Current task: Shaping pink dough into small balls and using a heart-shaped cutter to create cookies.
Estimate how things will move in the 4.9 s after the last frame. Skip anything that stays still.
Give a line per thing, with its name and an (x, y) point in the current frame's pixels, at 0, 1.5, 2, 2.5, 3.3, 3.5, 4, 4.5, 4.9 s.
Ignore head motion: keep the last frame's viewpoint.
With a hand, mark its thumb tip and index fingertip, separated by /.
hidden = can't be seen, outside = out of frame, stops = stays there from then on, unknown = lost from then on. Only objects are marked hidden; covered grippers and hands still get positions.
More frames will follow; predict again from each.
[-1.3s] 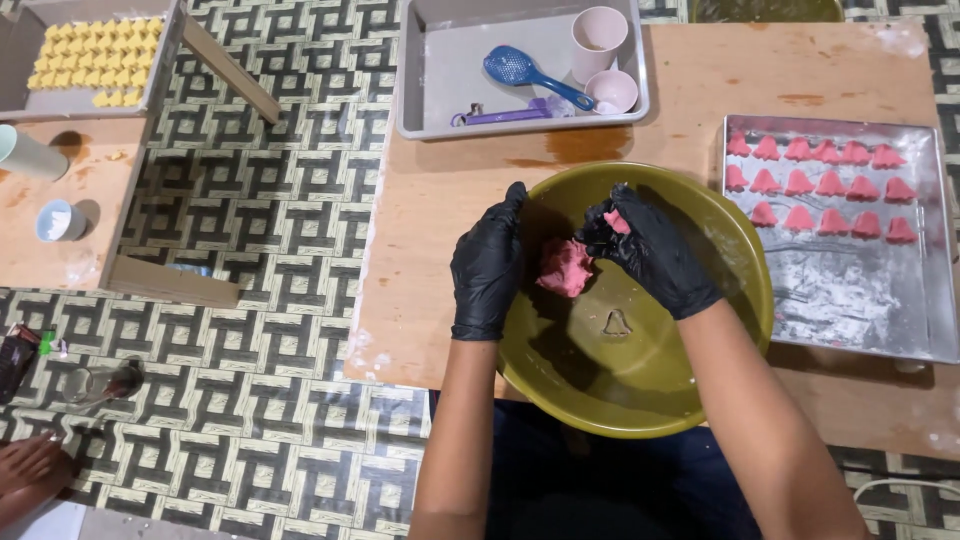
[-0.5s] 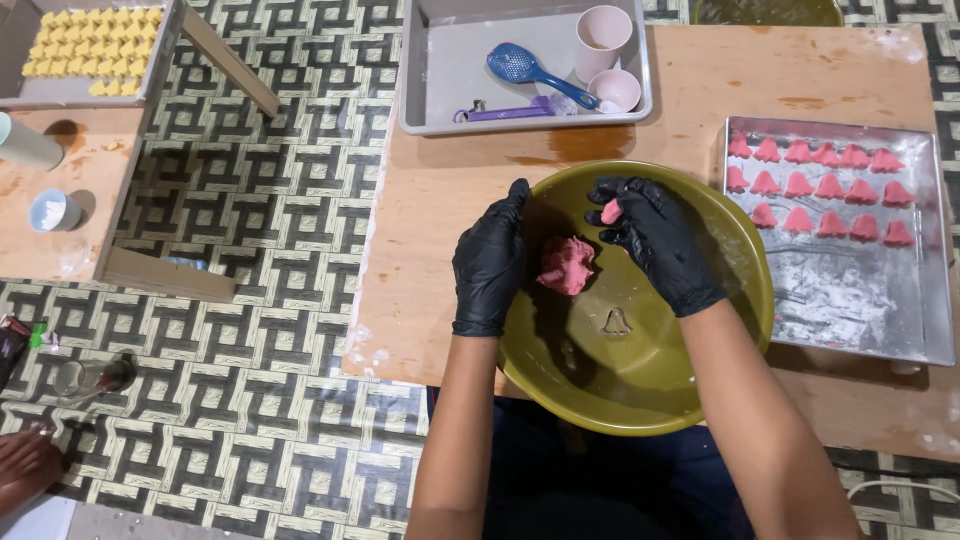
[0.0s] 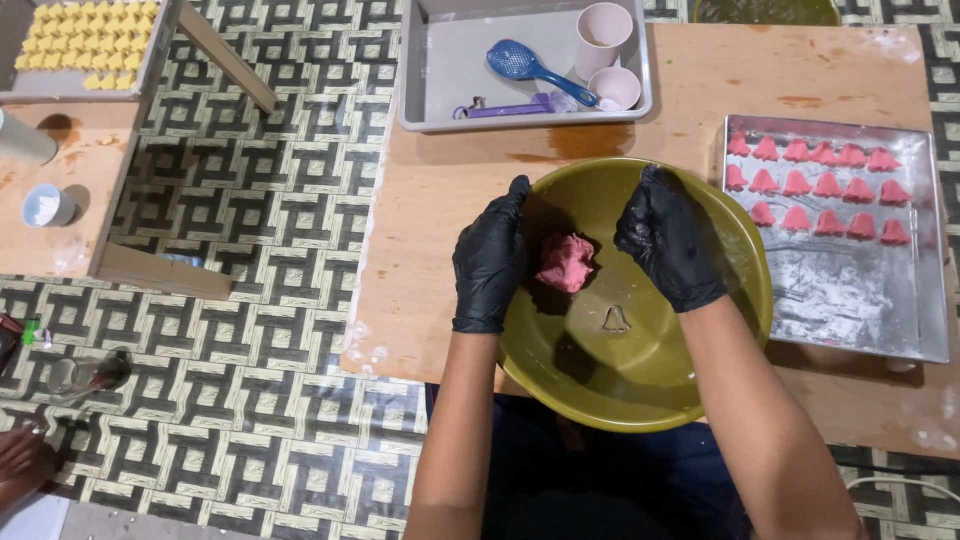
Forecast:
small pink dough ball: hidden (617, 212) (627, 207) (638, 202) (626, 192) (643, 197) (647, 211) stops
right hand: (660, 168)/(642, 224) (618, 194)/(601, 191) (643, 174)/(635, 221) (638, 180)/(619, 182) (619, 189)/(614, 177) (667, 166)/(627, 171) (662, 170)/(644, 195) (657, 176)/(632, 190) (630, 205)/(633, 208)

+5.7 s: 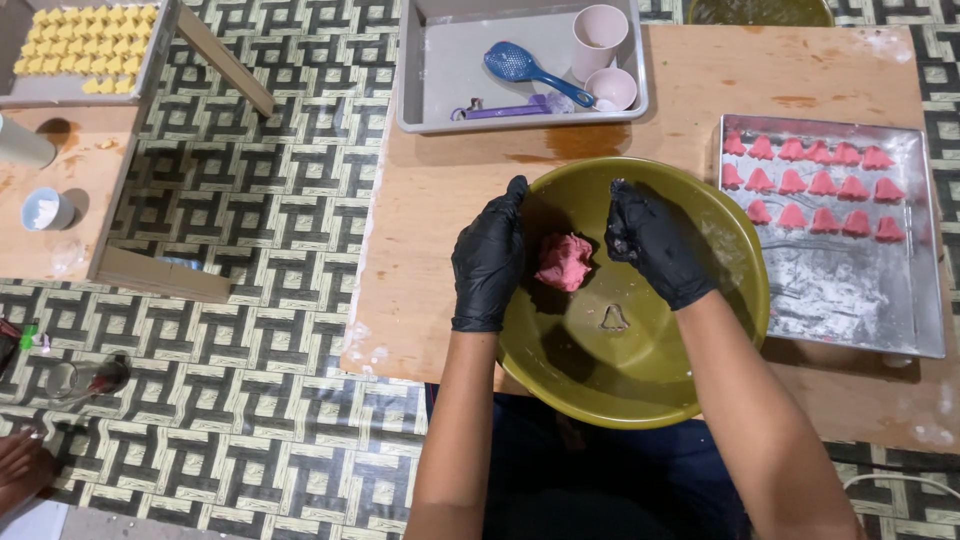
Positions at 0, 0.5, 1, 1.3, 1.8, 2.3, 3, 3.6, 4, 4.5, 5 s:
large lump of pink dough: (564, 261) (564, 261) (564, 261) (564, 261) (564, 261) (564, 261) (564, 261) (562, 264) (551, 276) (544, 286) (544, 289)
small pink dough ball: (635, 214) (631, 219) (640, 212) (641, 206) (644, 203) (646, 199) (612, 213) hidden hidden hidden hidden
right hand: (622, 189)/(621, 216) (630, 187)/(617, 198) (645, 167)/(629, 206) (638, 179)/(631, 193) (653, 175)/(634, 216) (669, 164)/(641, 202) (623, 188)/(609, 186) (572, 257)/(577, 242) (564, 273)/(568, 259) (555, 276)/(562, 268) (556, 274)/(549, 253)

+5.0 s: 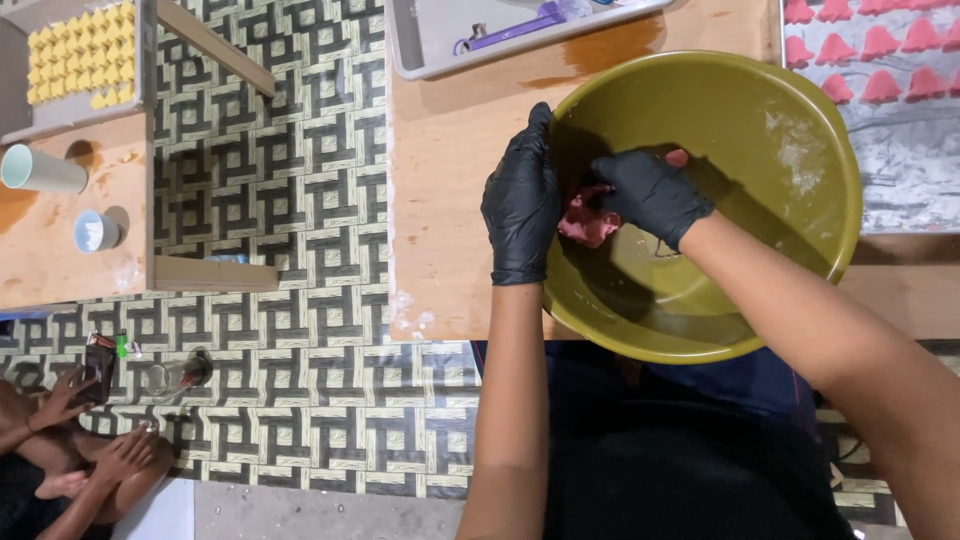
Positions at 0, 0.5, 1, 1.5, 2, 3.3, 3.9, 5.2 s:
small pink dough ball: hidden (605, 163) (628, 189) (621, 187) hidden (624, 147) (623, 178) (608, 135)
right hand: (601, 198)/(590, 176) (600, 178)/(603, 166) (629, 196)/(627, 184) (619, 204)/(617, 183) (624, 181)/(632, 188) (629, 158)/(630, 130) (623, 186)/(626, 169) (624, 124)/(613, 113)

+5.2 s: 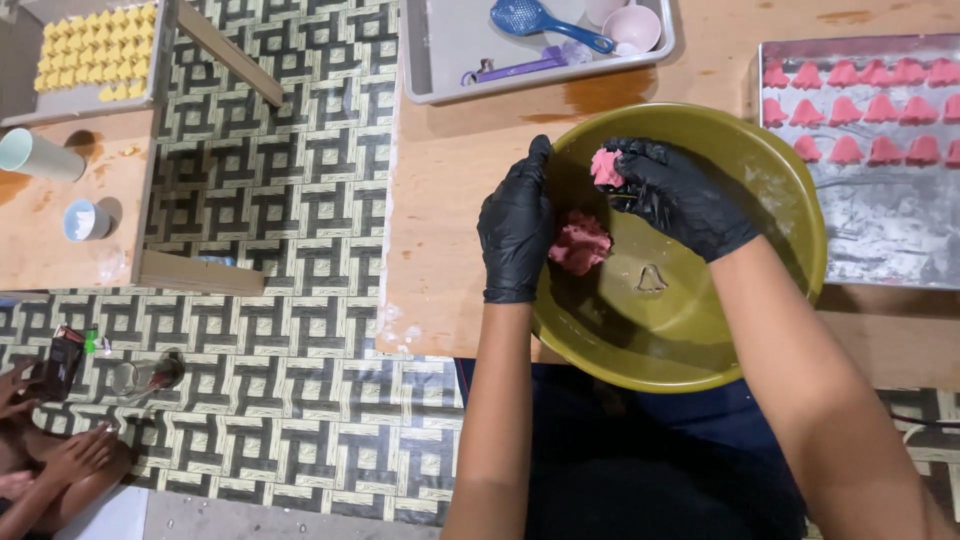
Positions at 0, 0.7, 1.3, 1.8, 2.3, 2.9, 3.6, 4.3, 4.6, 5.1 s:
small pink dough ball: (606, 166) (631, 178) (647, 156) (655, 175) (639, 160) (654, 142) (663, 147) (671, 153) (674, 144) (680, 130)
right hand: (622, 158)/(612, 147) (624, 135)/(619, 149) (646, 117)/(641, 122) (669, 105)/(666, 175) (660, 117)/(631, 118) (654, 105)/(643, 135) (691, 98)/(674, 171) (697, 99)/(664, 129) (698, 98)/(676, 169) (686, 105)/(654, 103)

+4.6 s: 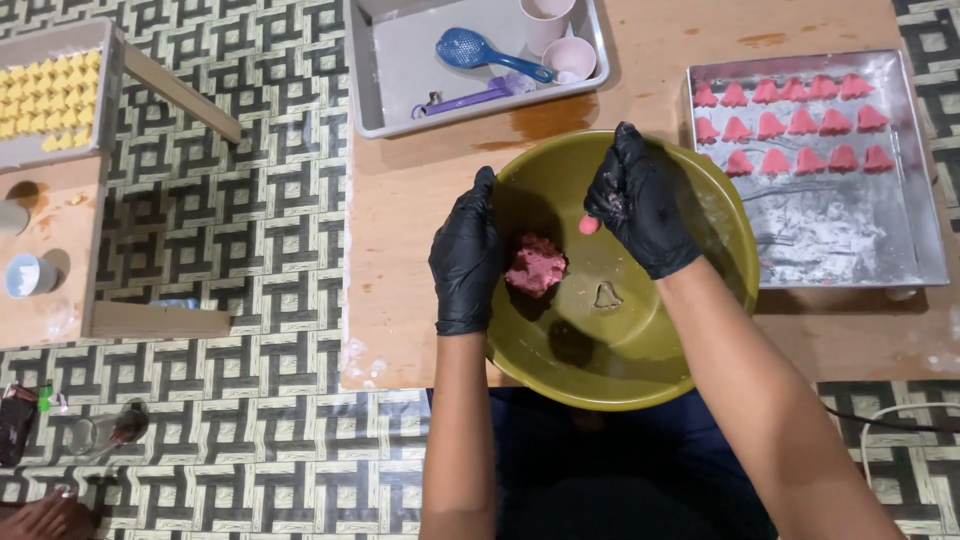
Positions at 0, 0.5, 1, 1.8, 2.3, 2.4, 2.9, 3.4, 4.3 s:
small pink dough ball: (614, 171) (618, 158) (617, 183) (601, 170) (591, 162) (600, 168) (591, 180) (598, 179) (609, 176)
right hand: (631, 128)/(617, 194) (621, 134)/(592, 134) (627, 129)/(616, 178) (635, 125)/(637, 185) (631, 120)/(588, 142) (632, 126)/(596, 146) (602, 144)/(585, 164) (585, 206)/(584, 167) (633, 131)/(599, 149)

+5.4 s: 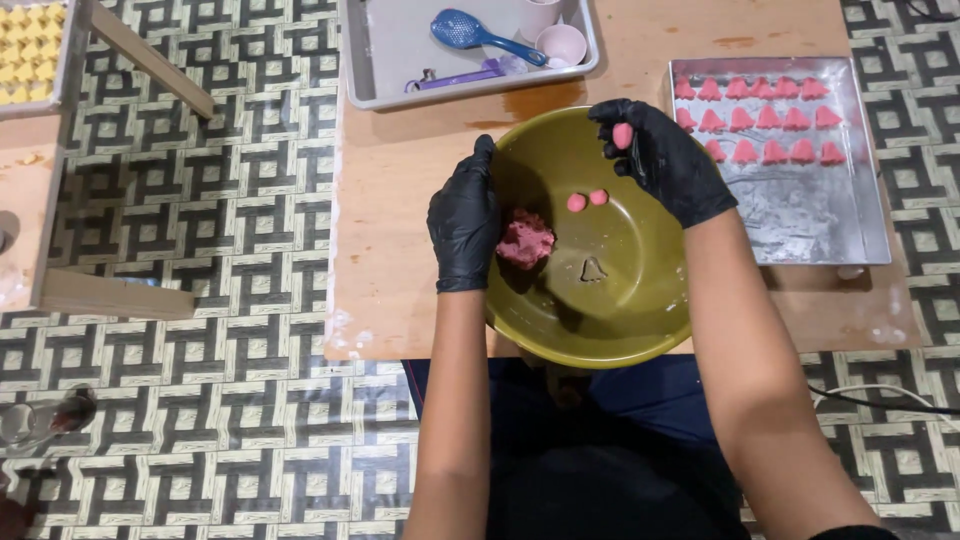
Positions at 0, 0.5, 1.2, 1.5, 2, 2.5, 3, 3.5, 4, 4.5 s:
small pink dough ball: (622, 135) (610, 228) stops
small rough piece of pink dough: hidden hidden hidden hidden (547, 170) (548, 185) (550, 197) (550, 179) (550, 154) (591, 154)
right hand: (624, 135)/(598, 119) (567, 176)/(562, 153) (538, 210)/(536, 205) (532, 202)/(533, 188) (548, 155)/(545, 162) (545, 215)/(538, 205) (549, 201)/(550, 196) (544, 212)/(546, 200) (558, 145)/(551, 153) (589, 122)/(570, 127)

